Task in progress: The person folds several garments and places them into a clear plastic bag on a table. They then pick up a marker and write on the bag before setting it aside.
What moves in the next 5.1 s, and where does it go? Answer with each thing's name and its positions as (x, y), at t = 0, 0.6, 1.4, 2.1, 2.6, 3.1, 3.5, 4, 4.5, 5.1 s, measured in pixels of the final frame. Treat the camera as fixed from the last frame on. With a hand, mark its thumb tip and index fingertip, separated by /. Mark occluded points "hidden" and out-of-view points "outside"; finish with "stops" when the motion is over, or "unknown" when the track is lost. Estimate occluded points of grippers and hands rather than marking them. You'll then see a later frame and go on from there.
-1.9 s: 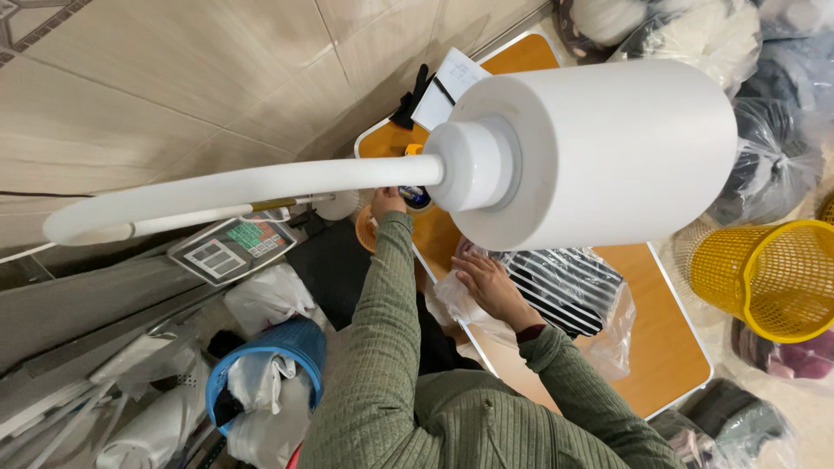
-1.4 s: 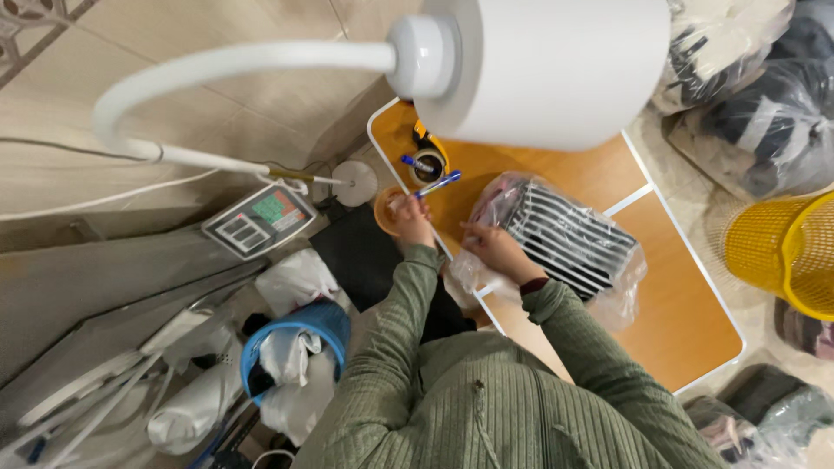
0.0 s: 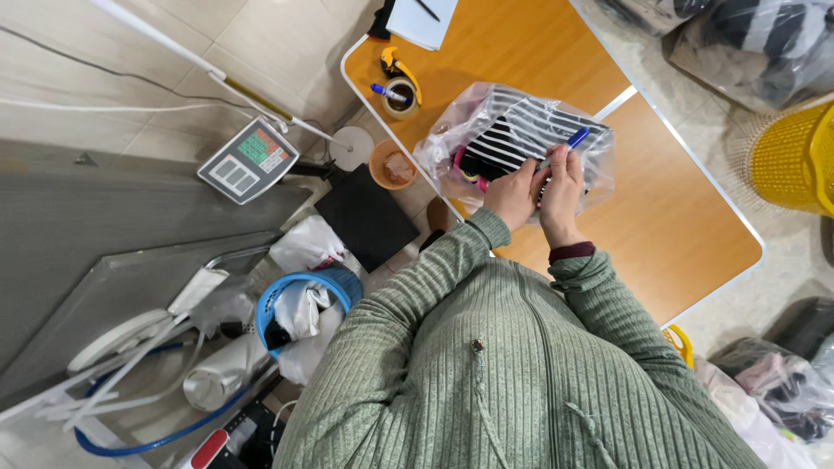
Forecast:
clear plastic bag of folded striped clothes: (517, 146) (517, 146) (516, 128) stops
blue marker pen: (560, 152) (570, 141) (597, 112) (604, 75) (575, 85) (561, 89) (567, 90) (576, 84) (572, 91) (600, 92)
left hand: (544, 174)/(533, 175) (555, 154)/(546, 163) (534, 62)/(541, 52) (526, 106)/(535, 80) (525, 106)/(529, 61) (526, 107)/(528, 64) (524, 107)/(527, 66) (524, 107)/(526, 66) (523, 106)/(525, 65) (526, 99)/(529, 62)
right hand: (565, 148)/(549, 154) (574, 134)/(556, 143) (613, 107)/(593, 105) (609, 70)/(597, 73) (560, 68)/(567, 72) (551, 73)/(559, 82) (558, 70)/(564, 82) (568, 63)/(572, 78) (564, 78)/(570, 85) (590, 66)/(598, 82)

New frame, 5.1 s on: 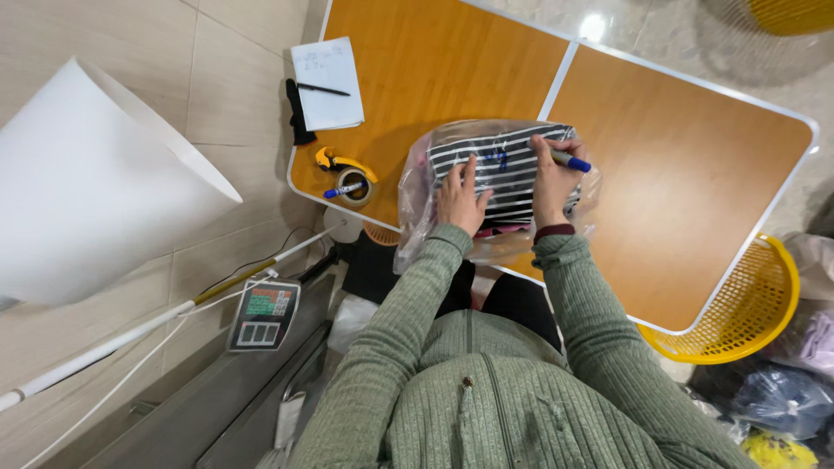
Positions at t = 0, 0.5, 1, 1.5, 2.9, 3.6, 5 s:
blue marker pen: (564, 159) (613, 203) (674, 308) (687, 385) (761, 387) (686, 402) (406, 162)
left hand: (490, 191)/(471, 155) (518, 227)/(488, 187) (595, 324)/(585, 296) (626, 403)/(627, 388) (718, 411)/(695, 389) (641, 430)/(651, 416) (399, 198)/(402, 191)
right hand: (538, 137)/(556, 147) (601, 200)/(613, 195) (658, 308)/(688, 290) (667, 383)/(700, 360) outside/(825, 351) (746, 355)/(726, 399) (481, 224)/(485, 210)

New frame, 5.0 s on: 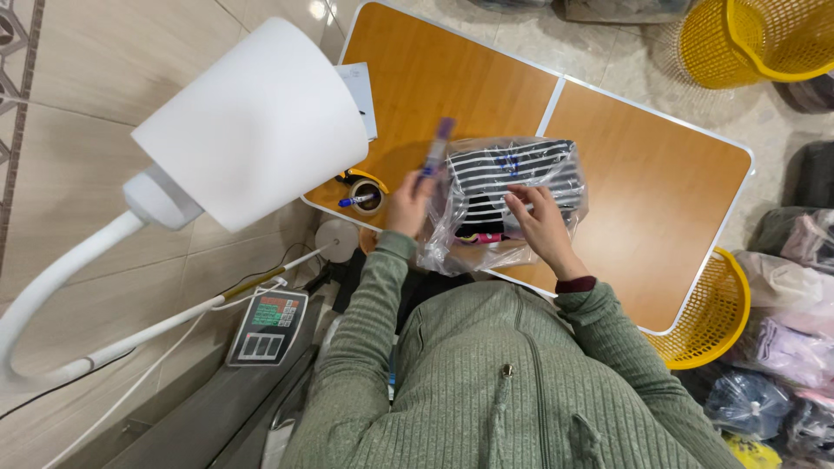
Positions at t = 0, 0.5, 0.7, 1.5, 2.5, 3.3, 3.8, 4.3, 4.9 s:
clear plastic bag of folded striped clothes: (504, 198) (504, 198) (504, 198) (511, 181) (509, 172) (513, 170) (525, 196) stops
blue marker pen: (435, 152) (543, 158) (542, 149) (558, 127) (560, 123) (572, 125) (613, 134) (638, 194) (621, 205)
left hand: (428, 184)/(427, 181) (524, 185)/(525, 200) (514, 176)/(521, 192) (513, 178)/(504, 172) (510, 176)/(500, 174) (508, 175)/(499, 172) (528, 169)/(517, 155) (581, 210)/(569, 194) (577, 224)/(584, 232)
right hand: (510, 202)/(511, 191) (546, 157)/(527, 170) (544, 146)/(527, 159) (537, 135)/(541, 129) (539, 131)/(542, 130) (548, 134)/(552, 130) (579, 140)/(581, 136) (607, 176)/(596, 176) (599, 189)/(589, 199)

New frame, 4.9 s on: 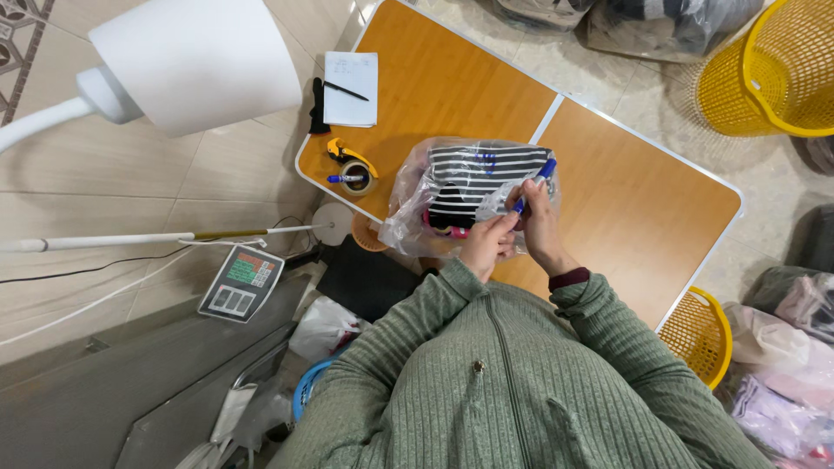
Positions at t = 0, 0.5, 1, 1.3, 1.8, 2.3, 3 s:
clear plastic bag of folded striped clothes: (474, 193) (474, 193) (463, 179) (477, 181) (489, 183) (552, 233) (607, 231)
blue marker pen: (532, 189) (451, 159) (343, 175) (352, 173) (368, 156) (471, 242) (471, 242)
left hand: (511, 215)/(518, 226) (443, 193)/(449, 205) (349, 181)/(347, 195) (355, 176)/(346, 180) (378, 156)/(358, 134) (592, 263)/(599, 243) (673, 336)/(684, 316)
right hand: (531, 182)/(524, 192) (471, 183)/(465, 180) (441, 199)/(436, 197) (455, 216)/(452, 213) (482, 230)/(483, 221) (578, 285)/(591, 268) (638, 331)/(661, 319)

